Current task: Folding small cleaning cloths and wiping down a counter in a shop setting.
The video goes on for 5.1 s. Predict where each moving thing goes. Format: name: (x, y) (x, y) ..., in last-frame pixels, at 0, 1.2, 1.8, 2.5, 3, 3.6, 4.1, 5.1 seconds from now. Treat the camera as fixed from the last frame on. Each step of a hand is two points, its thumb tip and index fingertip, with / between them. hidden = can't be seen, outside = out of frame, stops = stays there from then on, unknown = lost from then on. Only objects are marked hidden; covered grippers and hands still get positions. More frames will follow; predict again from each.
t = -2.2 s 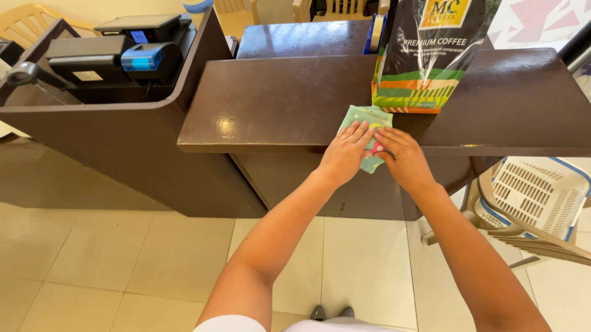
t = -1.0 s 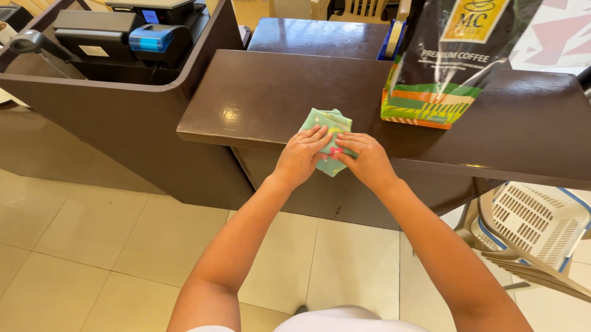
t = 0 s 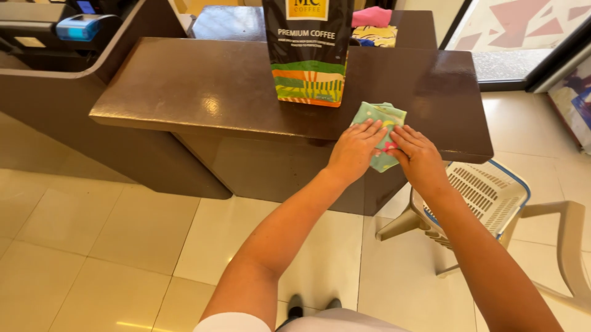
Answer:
green patterned cloth: (380, 134) (282, 126) (360, 133) (448, 142) (396, 134) (409, 137) (441, 109) (455, 133)
left hand: (384, 152)/(388, 128) (287, 144)/(286, 120) (365, 151)/(367, 128) (449, 161)/(457, 136) (401, 153)/(403, 128) (419, 150)/(410, 128) (450, 119)/(429, 103) (469, 141)/(444, 126)
right hand: (388, 151)/(390, 133) (295, 145)/(290, 124) (371, 153)/(368, 132) (461, 165)/(460, 141) (401, 154)/(403, 131) (423, 154)/(418, 140) (468, 128)/(457, 110) (482, 150)/(470, 134)

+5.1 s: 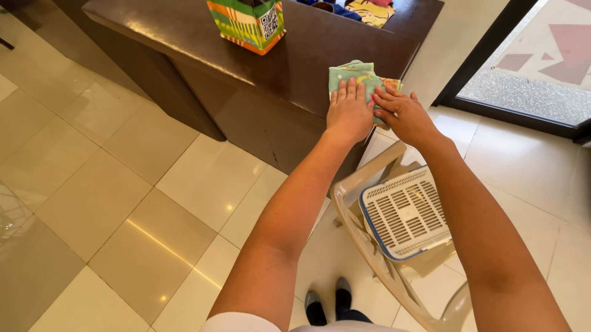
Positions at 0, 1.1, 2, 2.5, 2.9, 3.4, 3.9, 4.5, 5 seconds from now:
green patterned cloth: (360, 90) (343, 74) (339, 76) (341, 78) (346, 66) (344, 68) (342, 68) (343, 72) (330, 66)
left hand: (372, 104)/(359, 85) (361, 92)/(345, 70) (363, 92)/(347, 69) (368, 89)/(350, 70) (370, 79)/(354, 60) (379, 72)/(359, 56) (381, 60)/(355, 52) (379, 57)/(353, 56) (367, 48)/(340, 51)
right hand: (377, 114)/(371, 94) (384, 84)/(363, 73) (369, 86)/(361, 72) (375, 84)/(364, 72) (374, 72)/(365, 61) (380, 65)/(369, 58) (385, 59)/(374, 53) (390, 55)/(376, 52) (379, 42)/(364, 44)

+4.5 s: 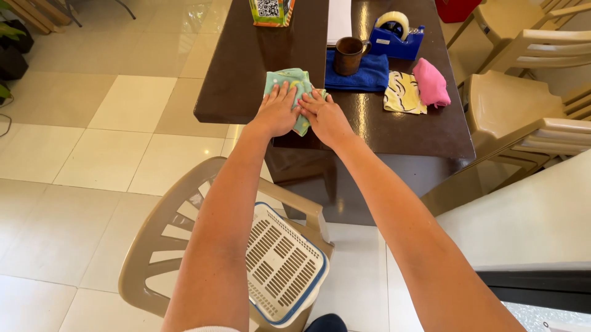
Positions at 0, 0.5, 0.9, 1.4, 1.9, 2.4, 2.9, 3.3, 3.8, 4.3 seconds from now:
green patterned cloth: (293, 98) (290, 82) (312, 47) (308, 36) (334, 97) (364, 124) (342, 107) (355, 111) (352, 126) (351, 127)
left hand: (298, 107)/(292, 88) (298, 91)/(290, 75) (323, 58)/(315, 45) (318, 44)/(312, 33) (335, 101)/(340, 99) (362, 134)/(366, 122) (346, 118)/(341, 104) (358, 124)/(356, 108) (357, 129)/(356, 123) (384, 111)/(381, 107)
right hand: (300, 111)/(297, 100) (303, 94)/(296, 85) (327, 60)/(320, 51) (323, 49)/(317, 40) (352, 106)/(347, 98) (386, 133)/(373, 123) (351, 122)/(345, 109) (363, 129)/(358, 113) (381, 130)/(372, 119) (408, 119)/(407, 112)

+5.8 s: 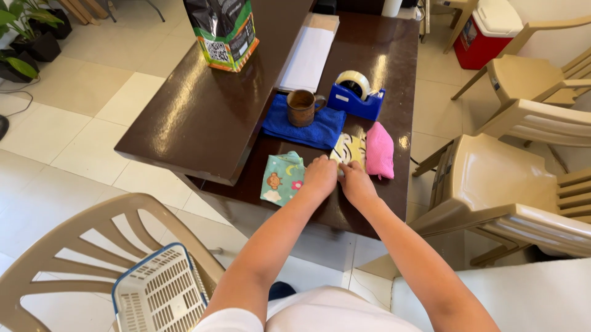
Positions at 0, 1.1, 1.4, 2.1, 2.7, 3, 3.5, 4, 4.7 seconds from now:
yellow cloth with black lines: (348, 152) (289, 172) (273, 166) (193, 113) (185, 141) (206, 144) (212, 133) (206, 140) (206, 140)
left hand: (333, 167)/(331, 170) (271, 166)/(278, 159) (265, 147)/(265, 150) (159, 103)/(164, 101) (165, 149)/(184, 151) (202, 161)/(223, 140) (204, 145)/(226, 126) (236, 155)/(244, 154) (367, 146)/(371, 147)
right hand: (340, 178)/(340, 166) (310, 160)/(306, 158) (288, 154)/(290, 148) (209, 116)/(189, 101) (210, 153)/(193, 144) (209, 156)/(216, 133) (220, 148)/(230, 124) (240, 158)/(253, 135) (385, 167)/(392, 162)

